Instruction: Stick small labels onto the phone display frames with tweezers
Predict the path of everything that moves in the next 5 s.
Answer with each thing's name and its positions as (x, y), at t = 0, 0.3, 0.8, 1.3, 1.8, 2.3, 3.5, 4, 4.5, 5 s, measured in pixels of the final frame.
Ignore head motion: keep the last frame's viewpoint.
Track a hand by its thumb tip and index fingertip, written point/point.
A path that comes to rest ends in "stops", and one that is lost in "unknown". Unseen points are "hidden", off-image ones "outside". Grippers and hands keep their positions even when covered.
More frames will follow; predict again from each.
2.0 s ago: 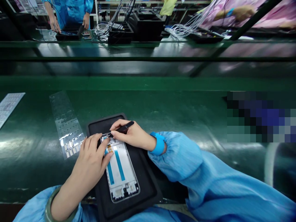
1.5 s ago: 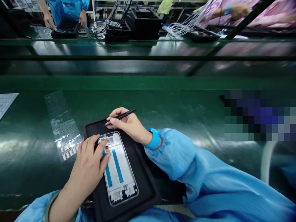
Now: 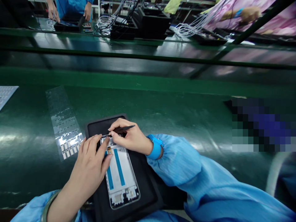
right hand: (114, 133)/(110, 131) (113, 133)/(110, 131) (113, 134)/(109, 133) (112, 134)/(108, 135) (111, 131)/(109, 130) (113, 131)/(111, 129) (113, 131)/(111, 129) (113, 129)/(110, 125) (112, 132)/(109, 130) (112, 131)/(109, 129)

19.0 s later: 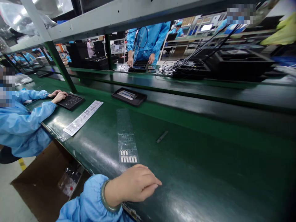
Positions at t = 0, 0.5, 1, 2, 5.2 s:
left hand: (157, 187)/(162, 186) (163, 194)/(170, 195) (164, 198)/(171, 202) (191, 193)/(191, 205) (179, 183)/(186, 193)

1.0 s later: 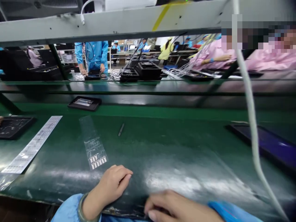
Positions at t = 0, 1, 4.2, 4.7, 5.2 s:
left hand: (129, 176)/(134, 176) (142, 161)/(145, 170) (136, 159)/(142, 163) (134, 158)/(138, 160) (117, 174)/(119, 168)

